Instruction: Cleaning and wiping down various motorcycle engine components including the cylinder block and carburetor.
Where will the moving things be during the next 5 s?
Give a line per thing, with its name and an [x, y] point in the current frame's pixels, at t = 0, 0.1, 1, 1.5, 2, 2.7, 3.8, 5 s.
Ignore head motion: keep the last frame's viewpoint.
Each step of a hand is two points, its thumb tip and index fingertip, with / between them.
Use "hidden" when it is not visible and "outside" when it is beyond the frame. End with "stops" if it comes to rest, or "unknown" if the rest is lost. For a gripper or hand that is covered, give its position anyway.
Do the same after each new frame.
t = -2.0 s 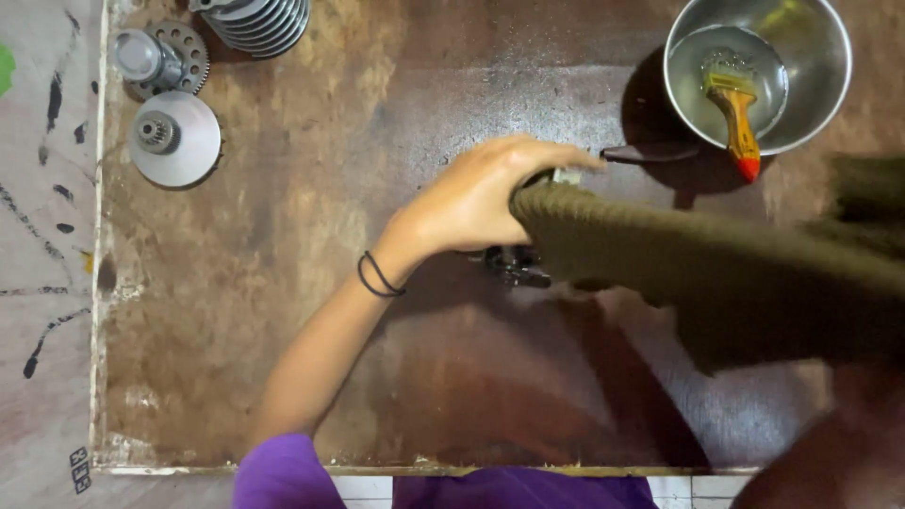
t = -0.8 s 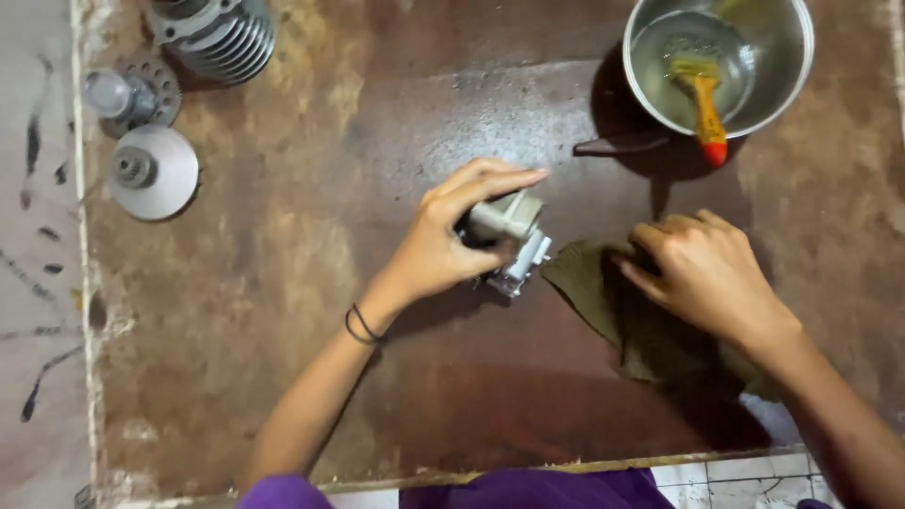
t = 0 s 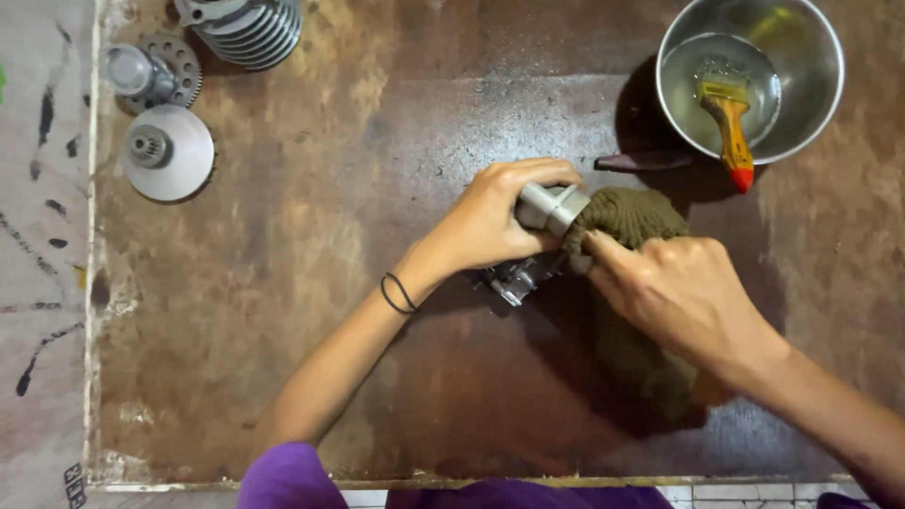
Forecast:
silver metal carburetor: [529, 247] [532, 247] [546, 246] [535, 250] [528, 233] [512, 246] [516, 225] [503, 226]
olive green cloth: [633, 276] [625, 311] [621, 308] [586, 317] [660, 234] [588, 212] [557, 228] [567, 282]
left hand: [560, 237]/[578, 191] [557, 236]/[574, 199] [560, 237]/[592, 202] [557, 241]/[590, 211] [573, 237]/[606, 215] [577, 201]/[585, 74] [549, 243]/[533, 181] [519, 246]/[530, 172]
right hand: [610, 267]/[599, 226] [600, 281]/[586, 243] [597, 293]/[571, 261] [593, 286]/[605, 246] [685, 236]/[625, 205] [572, 181]/[596, 145] [592, 162]/[585, 203] [539, 234]/[556, 178]

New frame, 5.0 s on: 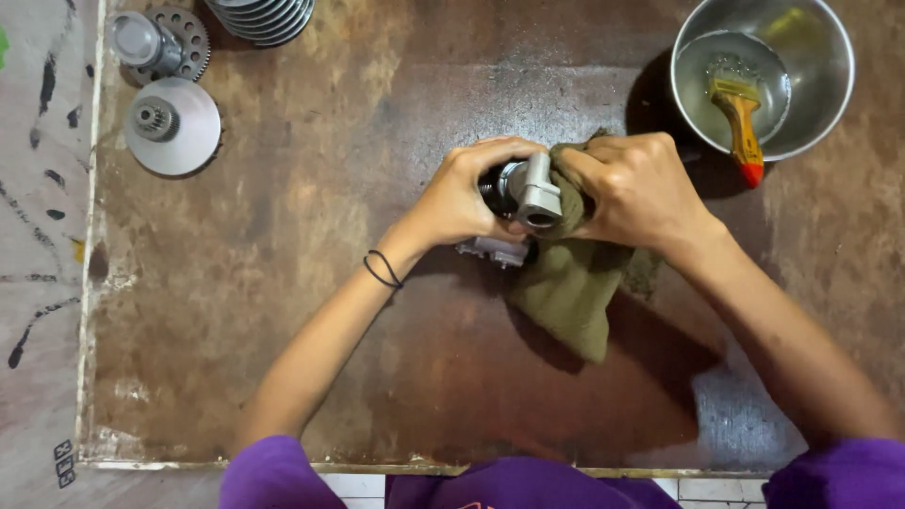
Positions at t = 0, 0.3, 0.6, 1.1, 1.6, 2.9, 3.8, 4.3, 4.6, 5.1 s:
silver metal carburetor: [515, 209] [499, 194] [536, 206] [492, 239] [501, 235] [517, 210] [515, 159] [508, 152] [488, 140] [513, 109]
olive green cloth: [577, 269] [560, 256] [561, 272] [553, 263] [552, 262] [574, 259] [564, 251] [573, 222] [592, 229] [528, 207]
left hand: [530, 231]/[545, 155] [525, 222]/[532, 148] [596, 206]/[605, 170] [569, 130]/[538, 172] [591, 143]/[548, 171] [566, 109]/[539, 161] outside/[546, 42] outside/[538, 36] outside/[488, 24] outside/[537, 34]
right hand: [550, 220]/[571, 163] [553, 195]/[550, 155] [563, 197]/[557, 158] [543, 137]/[520, 165] [519, 155]/[505, 139] [559, 276]/[556, 261] [573, 201]/[572, 189] [600, 154]/[602, 141] [648, 146]/[627, 153] [524, 190]/[537, 175]

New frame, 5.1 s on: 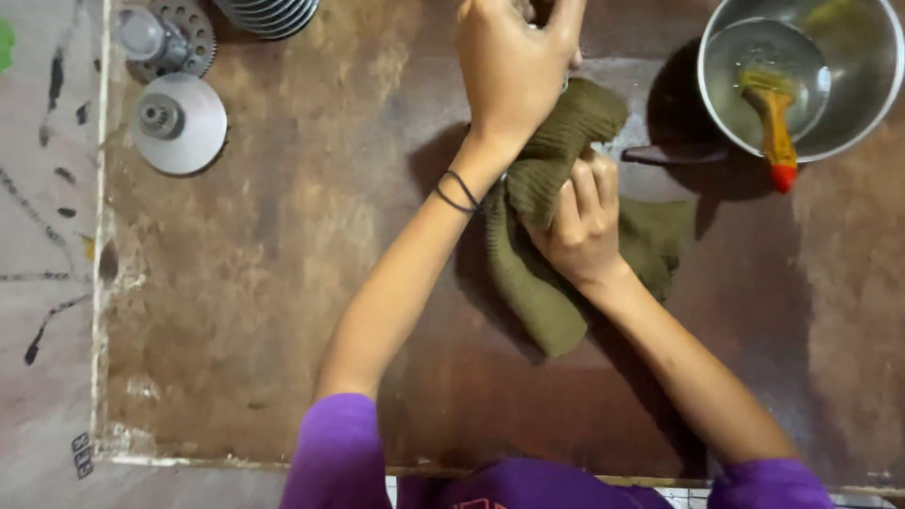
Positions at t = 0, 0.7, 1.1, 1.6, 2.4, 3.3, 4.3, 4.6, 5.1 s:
silver metal carburetor: [531, 121] [574, 71] [551, 118] [571, 134] [540, 188] [583, 187] [586, 174] stops
olive green cloth: [544, 219] [556, 235] [568, 229] [586, 282] hidden [638, 271] [660, 265] [663, 276] [644, 273]
left hand: outside/[559, 43] [629, 69]/[616, 70] outside/[637, 5] outside [601, 128]/[589, 124] [641, 161]/[642, 98] [645, 171]/[639, 112] [646, 178]/[635, 125] [626, 170]/[647, 121]
right hand: [541, 201]/[554, 187] [550, 151]/[620, 96] [585, 200]/[607, 168] [595, 318]/[573, 292] unknown

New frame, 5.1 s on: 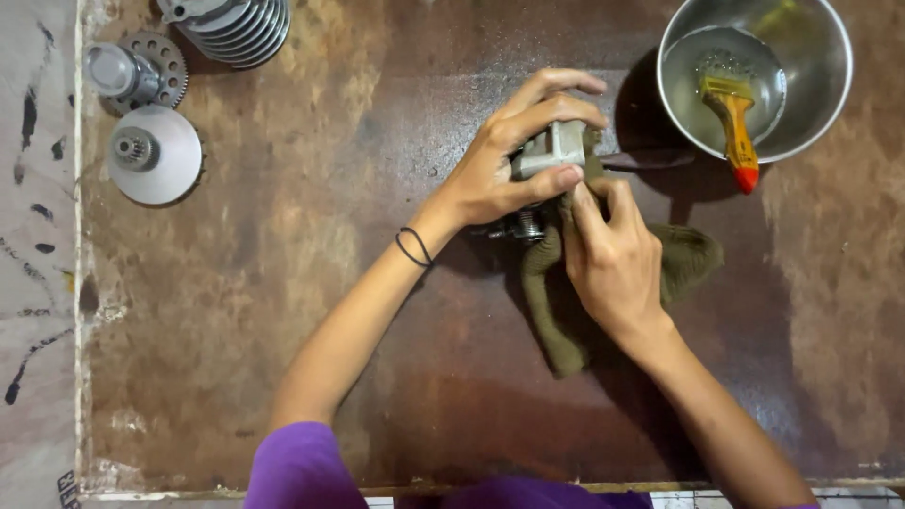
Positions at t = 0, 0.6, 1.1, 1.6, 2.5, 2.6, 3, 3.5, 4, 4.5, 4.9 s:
silver metal carburetor: [540, 184] [541, 185] [545, 185] [543, 177] [540, 178] [545, 177] [555, 190] [552, 178] [593, 190] [605, 161] [583, 146]
olive green cloth: [608, 276] [605, 275] [595, 285] [596, 277] [586, 255] [591, 248] [615, 271] [609, 275] [592, 277] [607, 262] [616, 273]
left hand: [576, 178]/[595, 129] [572, 178]/[583, 136] [568, 162]/[577, 127] [579, 177]/[577, 134] [603, 120]/[572, 73] [596, 108]/[569, 48] [583, 115]/[590, 95] [569, 91]/[552, 86] [644, 54]/[645, 47] [632, 20]/[624, 26] [584, 21]/[567, 23]
right hand: [569, 221]/[569, 180] [572, 260]/[564, 229] [586, 262]/[583, 243] [553, 254]/[561, 224] [598, 192]/[607, 181] [612, 203]/[620, 183] [561, 291]/[547, 251] [567, 266]/[568, 213] [605, 256]/[607, 202] [573, 277]/[582, 243] [573, 277]/[572, 222]

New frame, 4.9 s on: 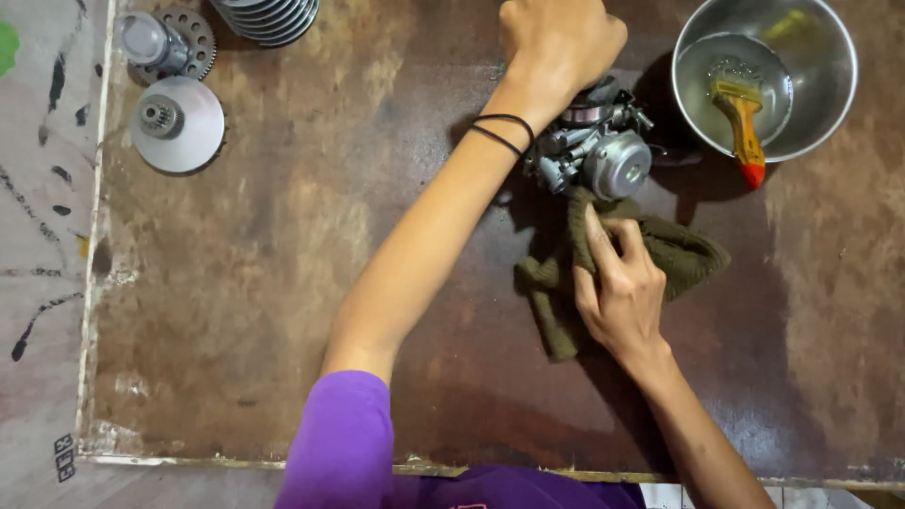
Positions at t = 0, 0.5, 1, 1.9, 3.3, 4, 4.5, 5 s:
silver metal carburetor: [594, 141] [575, 133] [551, 122] [569, 176] [539, 217] [484, 214] [499, 203] [494, 214]
olive green cloth: [622, 262] [610, 261] [588, 260] [632, 221] [627, 224] [586, 246] [711, 357] [566, 304]
left hand: [602, 19]/[585, 21] [559, 15]/[547, 14] [501, 35]/[487, 35] [471, 141]/[514, 151] [505, 269]/[525, 180] [489, 172]/[493, 167] [507, 144]/[509, 156] [507, 163]/[497, 161]
right hand: [579, 265]/[582, 210] [568, 240]/[564, 189] [589, 203]/[578, 191] [634, 181]/[651, 171] [600, 217]/[614, 197] [546, 278]/[528, 240] [695, 280]/[705, 264] [522, 235]/[524, 185]

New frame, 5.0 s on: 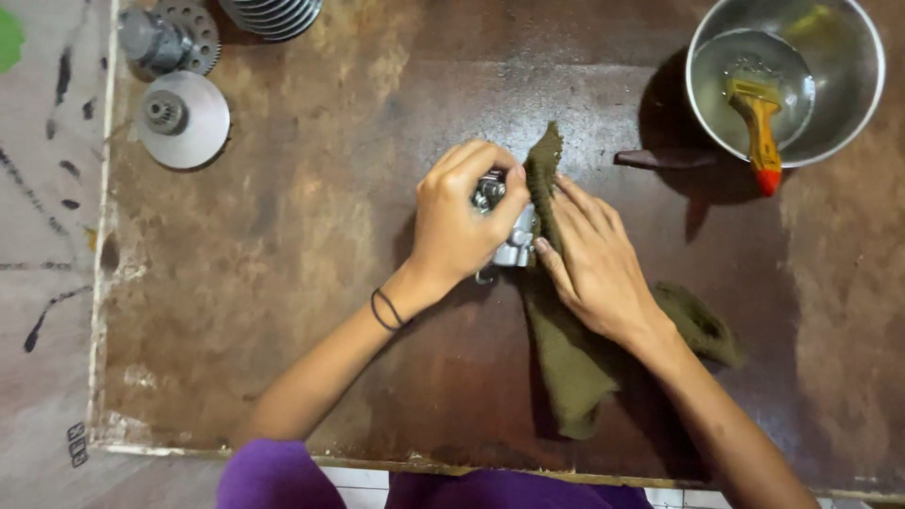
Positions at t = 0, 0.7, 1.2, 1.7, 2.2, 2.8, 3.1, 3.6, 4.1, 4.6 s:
silver metal carburetor: [509, 226] [502, 189] [519, 172] [531, 156] [519, 152] [515, 152] [535, 186] [528, 222] stops
olive green cloth: [580, 318] [567, 271] [562, 280] [567, 289] [559, 279] [593, 228] [635, 286] [591, 270] [590, 279] [585, 271]
left hand: [524, 175]/[514, 171] [546, 83]/[537, 98] [554, 102]/[571, 123] [563, 53]/[580, 119] [557, 39]/[571, 99] [560, 27]/[573, 88] [632, 99]/[617, 164] [565, 96]/[595, 107] [513, 157]/[552, 167] [511, 139]/[555, 164]
right hand: [536, 246]/[541, 195] [543, 210]/[538, 176] [548, 234]/[540, 206] [535, 236]/[535, 221] [546, 225]/[539, 191] [627, 167]/[621, 130] [696, 219]/[679, 157] [595, 240]/[572, 180] [576, 242]/[566, 195] [571, 245]/[569, 192]

